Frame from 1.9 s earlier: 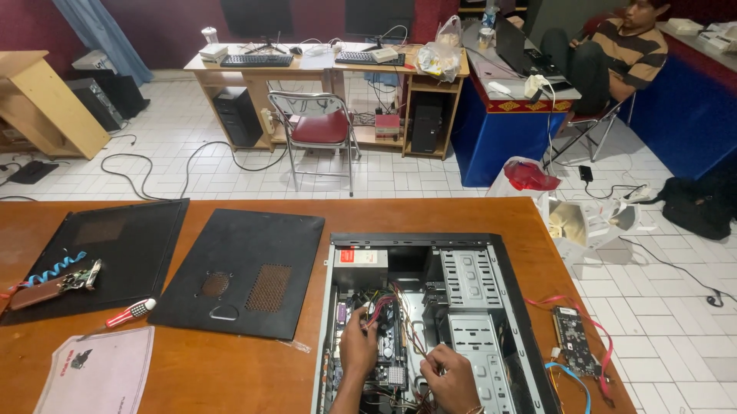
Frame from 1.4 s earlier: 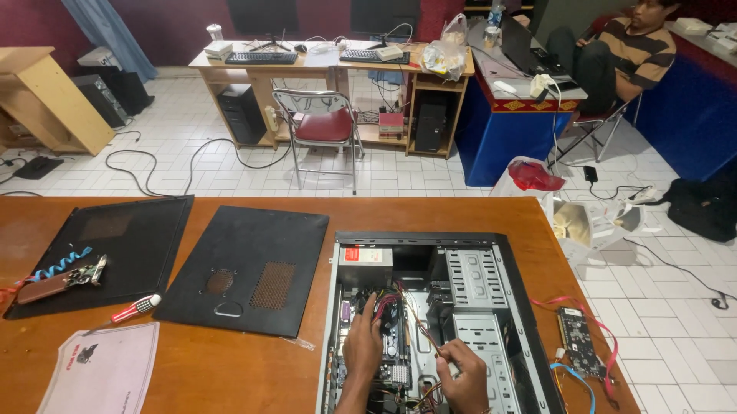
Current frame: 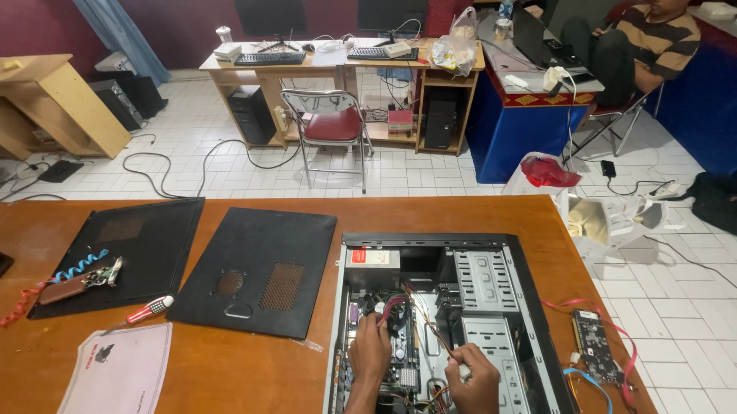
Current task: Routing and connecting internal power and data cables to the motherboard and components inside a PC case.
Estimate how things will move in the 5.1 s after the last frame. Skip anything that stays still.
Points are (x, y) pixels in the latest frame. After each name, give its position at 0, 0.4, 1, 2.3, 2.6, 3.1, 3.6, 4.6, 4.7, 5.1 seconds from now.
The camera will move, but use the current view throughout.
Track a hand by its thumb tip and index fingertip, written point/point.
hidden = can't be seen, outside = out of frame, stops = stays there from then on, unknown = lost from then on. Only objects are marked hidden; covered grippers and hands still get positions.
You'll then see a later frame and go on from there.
long multicolored power supply cable with white Molex plug: (436, 332) (436, 330) (434, 331) (438, 338) (439, 337) (438, 337) (439, 337) (409, 343) (406, 344) (471, 323)
thin yellow and black power cable with small white plug: hidden hidden hidden hidden hidden hidden hidden (381, 343) (380, 342) (366, 342)
left hand: (383, 326)/(382, 318) (387, 325)/(379, 311) (380, 322)/(376, 317) (378, 320)/(375, 316) (380, 322)/(375, 317) (377, 322)/(374, 318) (384, 321)/(378, 315) (397, 357)/(410, 360) (397, 356)/(406, 367) (370, 358)/(384, 370)
right hand: (454, 359)/(452, 369) (454, 360)/(450, 368) (452, 361)/(449, 369) (453, 360)/(448, 367) (454, 361)/(450, 369) (451, 362)/(447, 365) (451, 358)/(449, 366) (412, 382)/(409, 377) (410, 385)/(414, 384) (477, 358)/(475, 357)

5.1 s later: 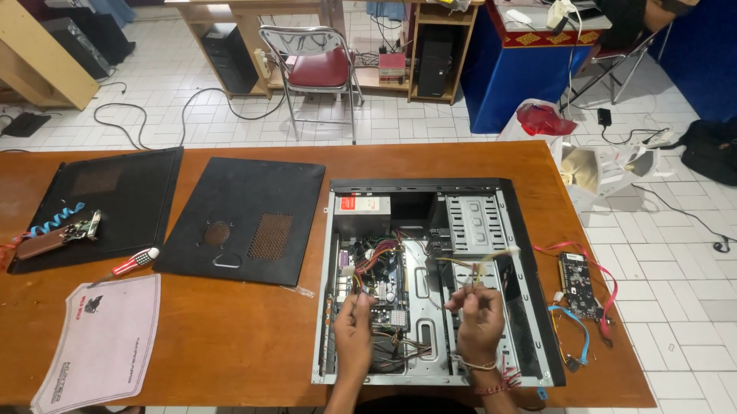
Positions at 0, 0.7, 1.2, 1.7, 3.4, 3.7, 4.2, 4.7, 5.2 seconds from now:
long multicolored power supply cable with white Molex plug: (463, 263) (466, 256) (448, 136) (428, 186) stops
thin yellow and black power cable with small white plug: (358, 284) (380, 328) (371, 321) (364, 316) hidden hidden hidden hidden hidden
left hand: (362, 298)/(377, 310) (379, 347)/(394, 346) unknown
right hand: (468, 297)/(466, 296) (525, 299)/(516, 304) (487, 97)/(489, 107) (461, 188)/(469, 175) (476, 167)/(475, 172) (561, 287)/(555, 285) (551, 363)/(558, 349) (548, 370)/(551, 354) (539, 380)/(545, 351)

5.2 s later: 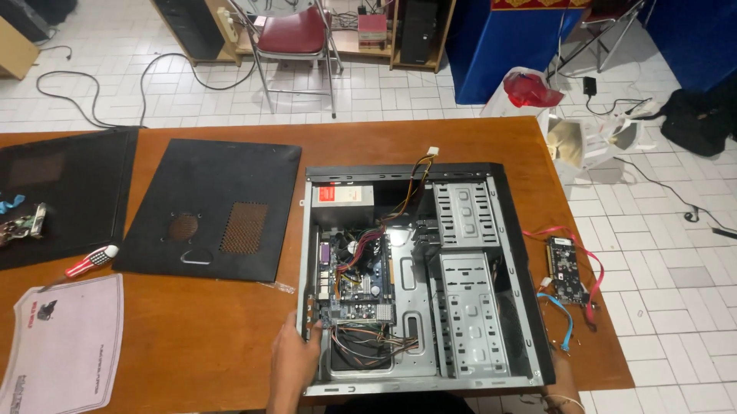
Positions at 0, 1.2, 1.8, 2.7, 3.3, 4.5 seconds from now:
short Molex-to-SATA power adapter cable: (544, 308) (544, 308) (553, 296) (398, 306) (375, 296) (375, 301)
left hand: (319, 321)/(305, 314) (321, 316)/(306, 315) (322, 318)/(308, 314) (383, 295)/(398, 289) (349, 270)/(354, 272) (343, 271)/(350, 277)
right hand: (527, 370)/(533, 339) (544, 337)/(538, 325) (555, 308)/(556, 309) (415, 328)/(407, 315) (399, 315)/(398, 300) (398, 317)/(400, 300)

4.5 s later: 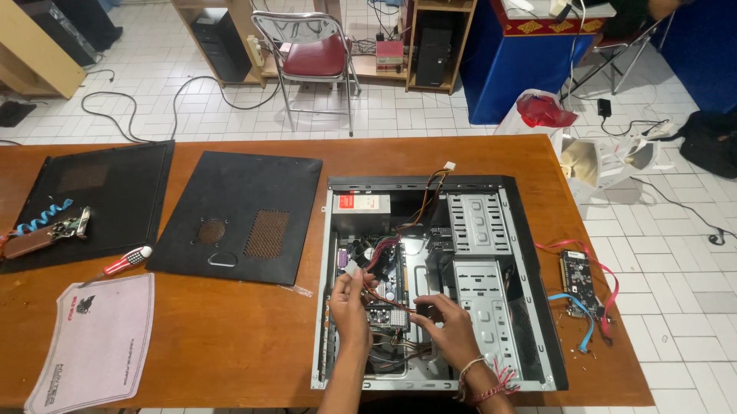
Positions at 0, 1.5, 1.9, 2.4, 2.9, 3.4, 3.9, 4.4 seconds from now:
short Molex-to-SATA power adapter cable: (389, 301) (422, 318) (405, 305) (424, 319) (404, 292) (404, 300) (418, 299) (422, 283)
left hand: (360, 271)/(366, 279) (418, 305)/(418, 306) (403, 288)/(410, 294) (423, 318)/(430, 312) (395, 284)/(399, 285) (404, 286)/(407, 276) (423, 299)/(425, 284) (426, 175)/(429, 172)
right hand: (411, 319)/(413, 303) (411, 319)/(422, 338) (407, 322)/(405, 323) (424, 341)/(423, 342) (417, 307)/(411, 304) (405, 315)/(408, 327) (415, 309)/(409, 310) (418, 302)/(416, 302)

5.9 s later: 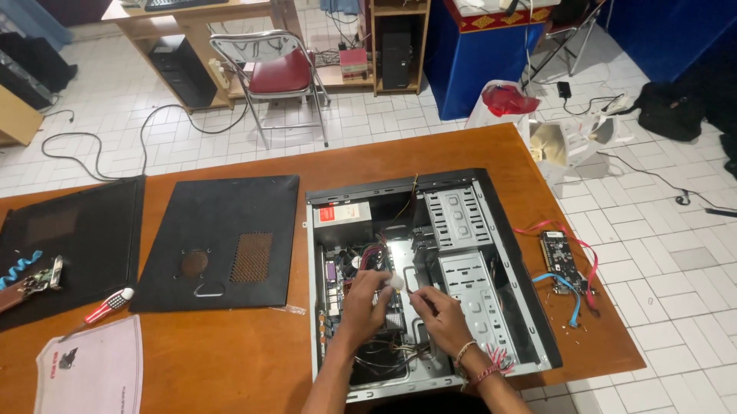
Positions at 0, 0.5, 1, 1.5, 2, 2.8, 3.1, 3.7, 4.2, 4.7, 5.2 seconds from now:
left hand: (391, 285)/(395, 282) (387, 281)/(395, 277) (389, 285)/(399, 283) (392, 298)/(396, 273) (392, 302)/(391, 268) (378, 317)/(385, 272) (385, 305)/(382, 292) (391, 310)/(393, 299) (393, 310)/(392, 302) (395, 306)/(398, 290) (398, 311)/(400, 295)
right hand: (413, 297)/(410, 304) (409, 288)/(402, 289) (405, 287)/(398, 296) (405, 291)/(402, 299) (407, 287)/(404, 298) (403, 293)/(407, 308) (406, 289)/(406, 304) (410, 295)/(418, 313) (410, 295)/(415, 312) (408, 302)/(399, 286) (409, 306)/(402, 292)

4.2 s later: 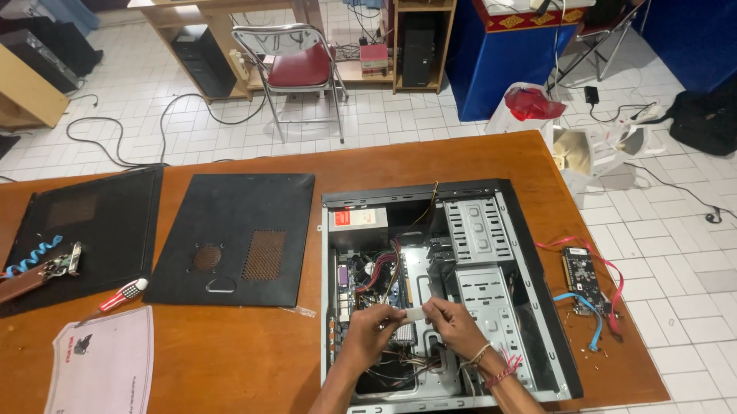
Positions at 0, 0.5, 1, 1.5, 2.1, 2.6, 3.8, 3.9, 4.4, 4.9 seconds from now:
short Molex-to-SATA power adapter cable: (431, 315) (432, 313) (433, 319) (434, 324) (430, 313) (432, 323) (430, 321) (429, 322) (427, 315) (443, 344)
left hand: (405, 325)/(404, 317) (408, 321)/(411, 304) (411, 328)/(413, 310) (413, 334)/(419, 319) (407, 315)/(412, 307) (407, 322)/(407, 314) (410, 325)/(410, 323) (411, 326)/(409, 324) (410, 324)/(402, 307) (423, 361)/(414, 330)
right hand: (423, 310)/(427, 327) (421, 318)/(413, 300) (423, 322)/(415, 306) (422, 332)/(410, 319) (418, 319)/(411, 301) (417, 327)/(413, 313) (422, 328)/(414, 313) (421, 330)/(414, 314) (413, 323)/(411, 296) (442, 355)/(441, 341)

